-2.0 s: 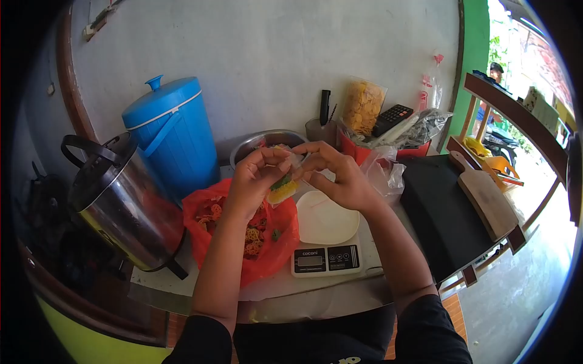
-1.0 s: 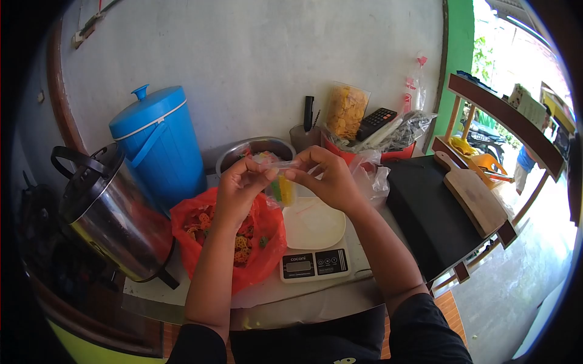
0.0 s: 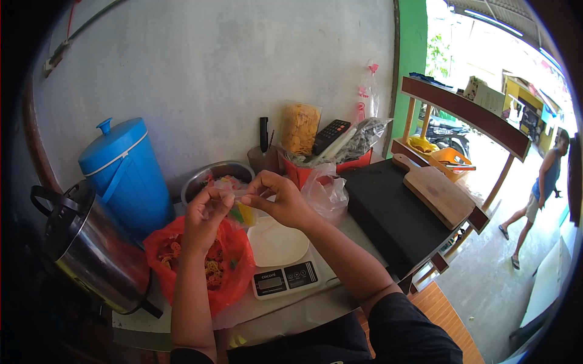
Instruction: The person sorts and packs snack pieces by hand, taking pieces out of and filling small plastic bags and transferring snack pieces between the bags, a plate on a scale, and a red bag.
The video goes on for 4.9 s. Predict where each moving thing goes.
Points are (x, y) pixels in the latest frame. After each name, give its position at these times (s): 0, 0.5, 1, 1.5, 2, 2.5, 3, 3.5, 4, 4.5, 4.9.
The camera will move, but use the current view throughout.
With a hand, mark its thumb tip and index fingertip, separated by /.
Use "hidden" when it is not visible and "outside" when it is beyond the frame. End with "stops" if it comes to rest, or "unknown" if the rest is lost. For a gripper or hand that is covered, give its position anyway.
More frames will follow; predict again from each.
small clear bag of green and yellow snacks: (240, 210) (243, 218) (243, 222) (245, 227) (275, 180) (233, 163) (211, 198) stops
red plastic bag of snacks: (202, 264) (202, 264) (202, 264) (202, 264) (202, 264) (202, 264) (202, 264) (202, 261) (192, 241) (204, 261) (201, 261)
left hand: (231, 197)/(226, 201) (233, 203)/(229, 205) (234, 207)/(230, 207) (232, 216)/(228, 214) (158, 202)/(159, 197) (140, 203)/(142, 198) (145, 207)/(147, 202) (140, 205)/(146, 200) (142, 206)/(146, 200) stops
right hand: (244, 201)/(250, 194) (243, 207)/(248, 200) (247, 209)/(253, 202) (247, 213)/(246, 207) (275, 168)/(277, 166) (244, 162)/(245, 161) (202, 245)/(194, 238) (179, 290)/(182, 285) (189, 214)/(181, 204) (201, 302)/(196, 296) (199, 271)/(199, 272)

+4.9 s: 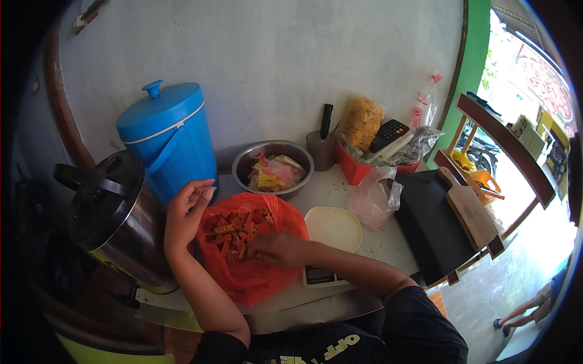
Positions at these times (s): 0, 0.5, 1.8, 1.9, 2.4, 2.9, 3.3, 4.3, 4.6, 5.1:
small clear zip bag: hidden hidden hidden hidden hidden hidden hidden hidden (331, 227) (335, 192)
curved yellow snack piece: hidden hidden (299, 209) (314, 207) (320, 244) stops
white lattice snack piece: hidden hidden (287, 216) (305, 219) (310, 226) (315, 233) (319, 239) stops
left hand: (210, 190)/(211, 184) (215, 192)/(215, 185) (233, 193)/(231, 185) (233, 194)/(231, 185) (219, 194)/(218, 185) (210, 194)/(210, 186) (219, 192)/(217, 182) (281, 188)/(278, 177) (312, 204)/(310, 191) (292, 200)/(286, 194)
right hand: (258, 259)/(256, 259) (270, 241)/(263, 236) (300, 214)/(291, 198) (312, 213)/(308, 201) (304, 206)/(300, 196) (261, 232)/(253, 228) (330, 210)/(328, 201) (342, 226)/(344, 210) (342, 234)/(335, 218) (344, 199)/(344, 174)

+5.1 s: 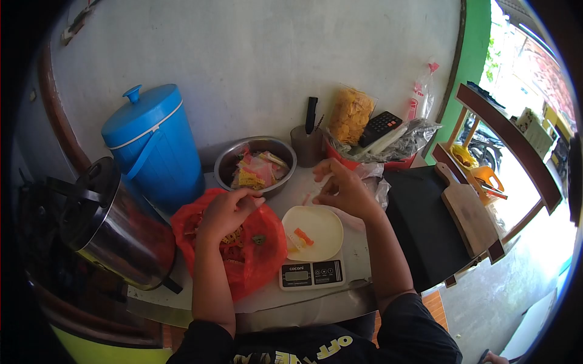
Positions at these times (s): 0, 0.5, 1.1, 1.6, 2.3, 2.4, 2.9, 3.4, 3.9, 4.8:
small clear zip bag: (308, 194) (259, 196) (253, 198) (261, 207) (271, 223) (272, 222) (261, 211) (258, 205) (263, 207) (272, 214)
red snack piece: (301, 212) (301, 212) (303, 199) (309, 171) (287, 201) (291, 196) (263, 216) hidden hidden hidden
orange snack piece: (303, 237) (303, 237) (303, 237) (303, 237) (303, 237) (303, 237) (303, 237) (308, 241) (299, 181) (288, 199)
left hand: (262, 202)/(258, 195) (249, 181)/(247, 177) (255, 192)/(246, 184) (268, 204)/(260, 192) (280, 211)/(274, 202) (281, 210)/(274, 202) (262, 194)/(257, 193) (262, 197)/(253, 183) (271, 202)/(259, 185) (272, 195)/(269, 193)
right hand: (317, 201)/(318, 174) (312, 183)/(309, 174) (313, 204)/(303, 194) (318, 166)/(316, 169) (297, 200)/(293, 186) (299, 196)/(298, 184) (298, 210)/(293, 196) (310, 241)/(301, 234) (307, 188)/(305, 176) (296, 203)/(294, 192)

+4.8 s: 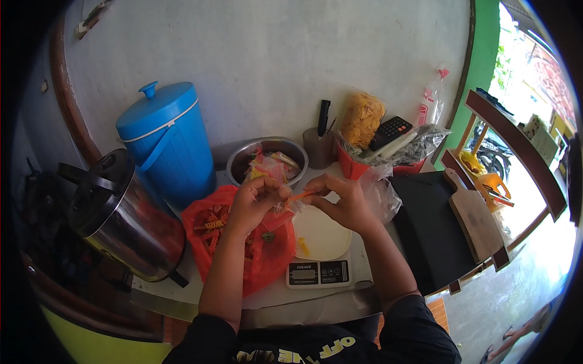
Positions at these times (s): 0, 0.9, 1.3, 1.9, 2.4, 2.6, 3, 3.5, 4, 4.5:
small clear zip bag: (283, 211) (288, 196) (266, 185) (289, 207) (295, 216) (296, 216) (292, 213) (290, 210) (298, 212) (291, 203)
orange snack piece: (300, 196) (289, 201) (266, 193) (291, 214) (294, 224) (298, 223) (298, 222) (299, 220) (300, 218) hidden
curved yellow snack piece: (303, 247) (303, 247) (303, 247) (317, 179) (312, 185) (307, 191) (301, 196) (295, 204) (300, 197) (291, 198)
left hand: (284, 192)/(281, 190) (283, 188)/(284, 184) (263, 182)/(259, 171) (290, 199)/(288, 183) (294, 206)/(298, 188) (298, 208)/(301, 191) (292, 199)/(296, 188) (293, 194)/(294, 185) (294, 194)/(300, 185) (289, 189)/(291, 187)
right hand: (307, 200)/(306, 189) (308, 198)/(303, 190) (304, 226)/(299, 212) (324, 177)/(332, 169) (324, 181)/(329, 183) (319, 189)/(323, 190) (305, 196)/(311, 186) (308, 201)/(311, 190) (312, 196)/(312, 188) (305, 199)/(307, 190)

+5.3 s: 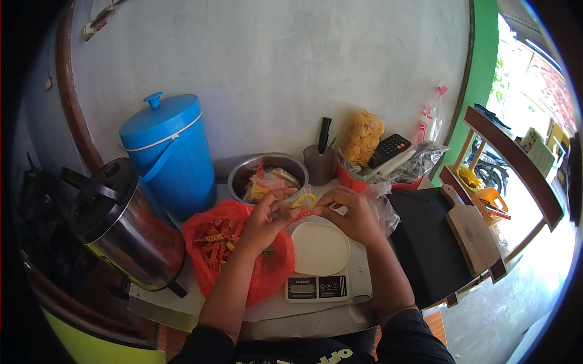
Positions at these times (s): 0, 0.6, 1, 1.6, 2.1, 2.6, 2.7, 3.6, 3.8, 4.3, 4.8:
small clear zip bag: (299, 207) (295, 223) (295, 220) (294, 219) (290, 217) (274, 202) (264, 201) (292, 208) (292, 210) (295, 216) (297, 221)
curved yellow snack piece: (303, 198) (297, 213) (302, 213) (301, 209) (290, 204) (280, 200) (269, 193) (296, 207) (297, 208) (300, 212) (299, 217)
white lattice snack piece: hidden hidden hidden hidden hidden hidden hidden (332, 188) (321, 194) (310, 201) (307, 206)
left hand: (296, 210)/(294, 192) (291, 202)/(296, 201) (296, 209)/(300, 205) (295, 205)/(300, 201) (289, 203)/(292, 196) (273, 195)/(274, 194) (262, 189)/(263, 187) (288, 203)/(285, 199) (289, 206)/(286, 199) (292, 207)/(293, 200) (293, 208)/(296, 204)
right hand: (317, 213)/(319, 205) (312, 220)/(308, 207) (311, 218)/(312, 209) (307, 216)/(307, 206) (305, 224)/(302, 214) (300, 229)/(304, 213) (302, 249)/(300, 231) (344, 187)/(348, 176) (335, 193)/(338, 181) (320, 204)/(323, 193) (315, 205)/(320, 199)

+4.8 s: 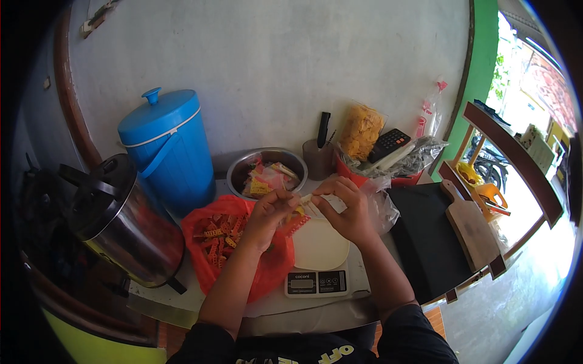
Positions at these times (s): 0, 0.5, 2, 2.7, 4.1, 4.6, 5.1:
small clear zip bag: (296, 216) (299, 219) (300, 211) (289, 223) (260, 182) stops
curved yellow snack piece: (299, 211) (300, 213) (299, 212) (290, 223) hidden hidden hidden
crumpled translucent plastic bag: (379, 207) (379, 207) (379, 207) (379, 207) (370, 210) stops
left hand: (292, 202)/(295, 198) (296, 203)/(299, 199) (294, 203)/(290, 201) (287, 213)/(281, 212) (206, 194)/(206, 189) (216, 196)/(215, 190) (233, 201)/(232, 194)
right hand: (315, 199)/(320, 193) (315, 209)/(315, 199) (312, 205)/(315, 184) (302, 214)/(303, 209) (377, 214)/(378, 208) (380, 199)/(378, 194) (396, 176)/(400, 170)

